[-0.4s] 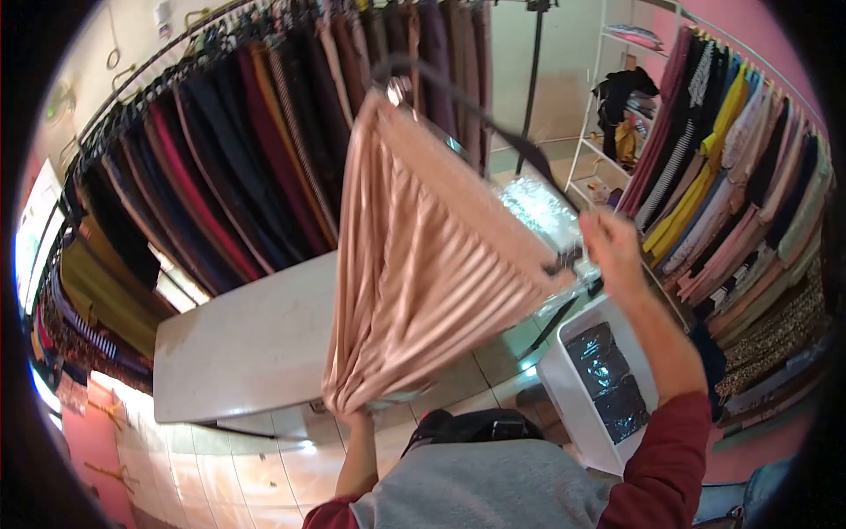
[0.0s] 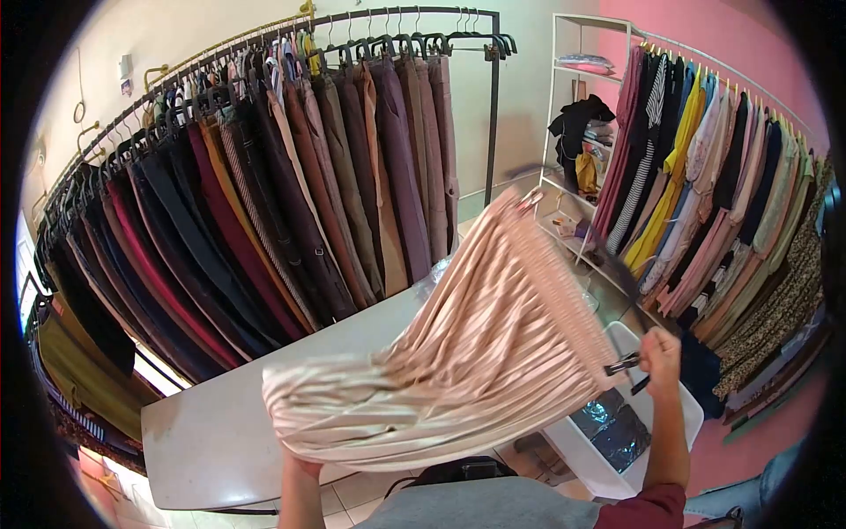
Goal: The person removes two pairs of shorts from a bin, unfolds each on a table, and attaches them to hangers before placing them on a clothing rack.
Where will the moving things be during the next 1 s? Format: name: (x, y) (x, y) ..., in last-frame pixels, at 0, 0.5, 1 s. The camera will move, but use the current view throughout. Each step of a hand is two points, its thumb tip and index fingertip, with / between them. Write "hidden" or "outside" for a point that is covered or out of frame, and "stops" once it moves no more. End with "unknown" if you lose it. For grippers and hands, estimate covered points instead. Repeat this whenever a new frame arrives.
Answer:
beige pleated garment on a black clip hanger: (476, 357) (521, 193) (575, 180)
left hand: (290, 409)/(306, 391) (396, 161)/(415, 157) (471, 158)/(482, 156)
right hand: (647, 332)/(645, 348) (726, 211)/(719, 232) (683, 201)/(677, 217)

